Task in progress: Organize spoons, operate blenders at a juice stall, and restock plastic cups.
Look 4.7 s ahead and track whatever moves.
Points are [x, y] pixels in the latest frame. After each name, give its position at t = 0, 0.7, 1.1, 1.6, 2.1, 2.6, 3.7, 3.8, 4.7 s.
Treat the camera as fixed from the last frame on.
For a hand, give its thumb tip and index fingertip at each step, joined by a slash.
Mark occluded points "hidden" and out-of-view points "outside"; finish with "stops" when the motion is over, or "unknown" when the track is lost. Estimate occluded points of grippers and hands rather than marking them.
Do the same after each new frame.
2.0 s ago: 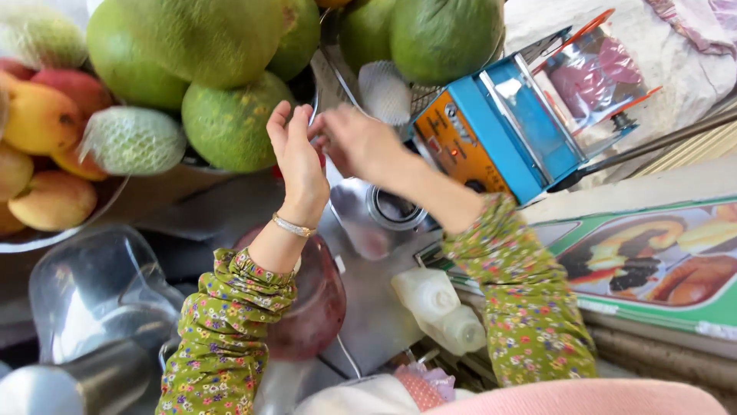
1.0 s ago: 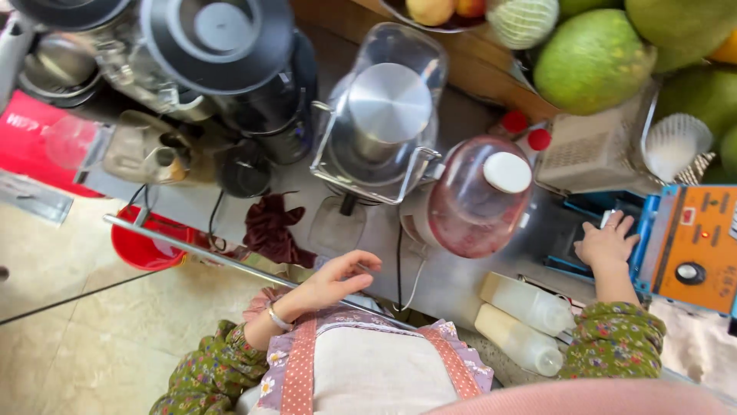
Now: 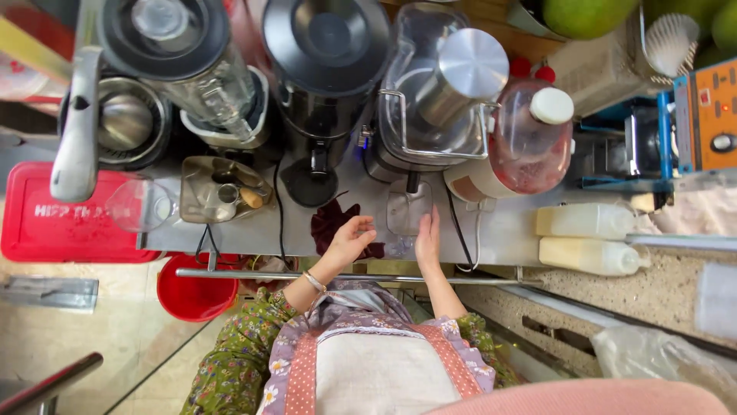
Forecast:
left hand: [373, 234]/[372, 220] [308, 294]/[304, 283] [233, 400]/[234, 384] outside outside outside outside outside outside
right hand: [427, 214]/[436, 203] [327, 246]/[321, 231] [270, 305]/[265, 280] outside outside outside outside outside outside

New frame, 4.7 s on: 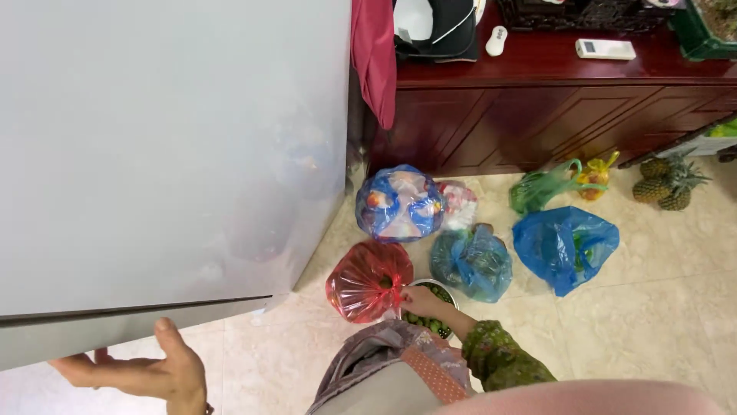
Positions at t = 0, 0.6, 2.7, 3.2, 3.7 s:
blue printed plastic bag of goods: [400, 204] [398, 196] [408, 167] stops
left hand: [172, 313]/[61, 347] [279, 239]/[262, 219] unknown
right hand: [396, 304]/[398, 296] [395, 226]/[394, 219] [327, 142]/[324, 133] [324, 119]/[322, 110] [351, 135]/[359, 122]

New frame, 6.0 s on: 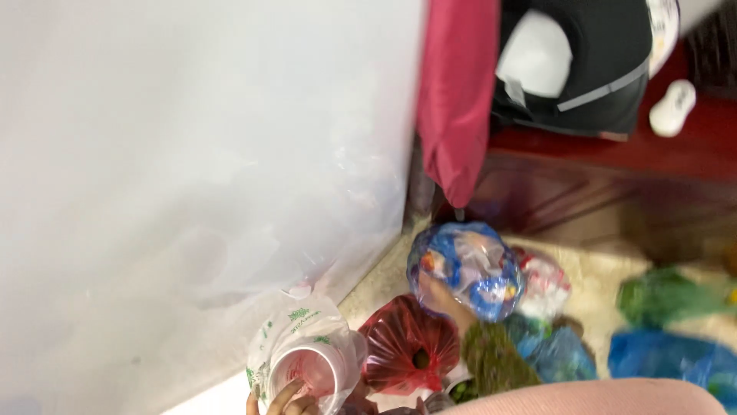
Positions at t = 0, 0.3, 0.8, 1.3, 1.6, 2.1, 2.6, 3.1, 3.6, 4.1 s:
blue printed plastic bag of goods: [466, 271] [427, 279] [427, 279] hidden hidden hidden hidden hidden hidden hidden
long stack of red-printed plastic cups: [317, 369] outside outside outside outside outside outside outside outside outside
clear plastic sleeve with green print: [299, 334] outside outside outside outside outside outside outside outside outside
left hand: [311, 402]/[308, 408] outside outside outside outside outside outside outside outside outside
right hand: [421, 271]/[418, 274] [396, 351]/[404, 350] outside outside outside outside outside outside outside outside

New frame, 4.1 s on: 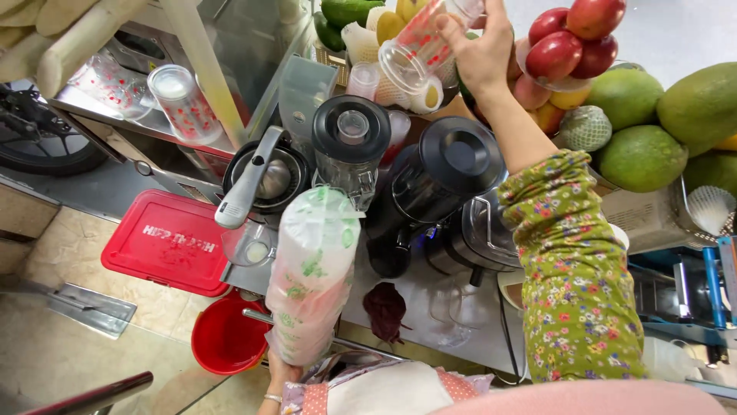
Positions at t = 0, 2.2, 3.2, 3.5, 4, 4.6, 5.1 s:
long stack of red-printed plastic cups: [311, 277] [518, 296] [486, 265] stops
clear plastic sleeve with green print: [313, 265] [681, 347] [549, 189] [531, 167] [527, 169] [524, 170] [536, 158]
short stack of clear red-printed cups: [428, 44] hidden [369, 79] stops
medium stack of clear red-printed cups: [395, 129] [395, 129] [395, 129] [395, 129] [408, 140] [413, 148] [433, 132]
left hand: [276, 330]/[287, 321] [374, 291]/[385, 295] [376, 292]/[372, 281] [368, 274]/[367, 266] [364, 274]/[363, 267] [365, 275]/[364, 268] [367, 266]/[364, 257]
right hand: [445, 14]/outside outside/[725, 252] unknown

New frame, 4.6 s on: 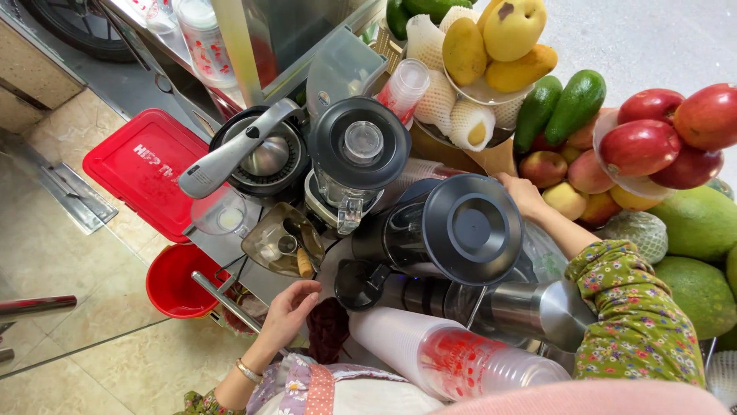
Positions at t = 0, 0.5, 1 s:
clear plastic sleeve with green print: [539, 254] [558, 248] [593, 277]
medium stack of clear red-printed cups: [432, 175] [459, 169] [498, 180]
left hand: [314, 296]/[319, 287] [315, 292]/[319, 280] [329, 288]/[334, 276]
right hand: [487, 191]/[491, 178] [508, 198]/[507, 168] [546, 213]/[546, 180]

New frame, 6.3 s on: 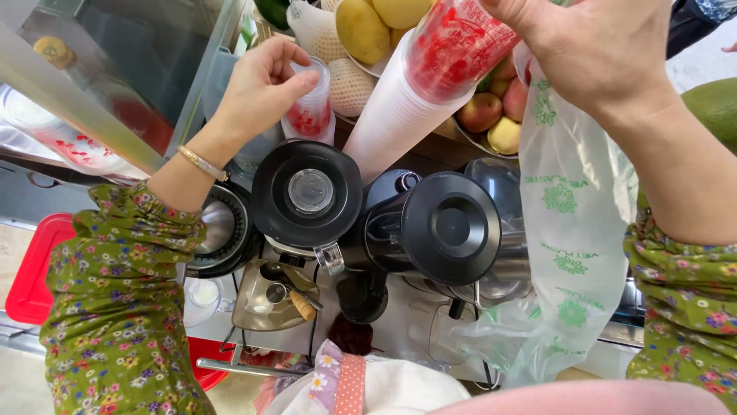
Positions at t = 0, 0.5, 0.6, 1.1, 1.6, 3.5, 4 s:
long stack of red-printed plastic cups: [417, 86] [427, 107] [407, 46] [407, 46] hidden hidden hidden
clear plastic sleeve with green print: [564, 231] [561, 283] [561, 300] outside outside outside hidden
short stack of clear red-printed cups: [307, 101] [308, 122] [308, 122] hidden hidden hidden hidden
left hand: [313, 76]/[306, 66] [305, 160]/[278, 116] [381, 301]/[348, 253] outside outside outside outside
right hand: [504, 5]/[511, 5] [567, 14]/[592, 1] [717, 10]/[654, 11] outside outside outside unknown

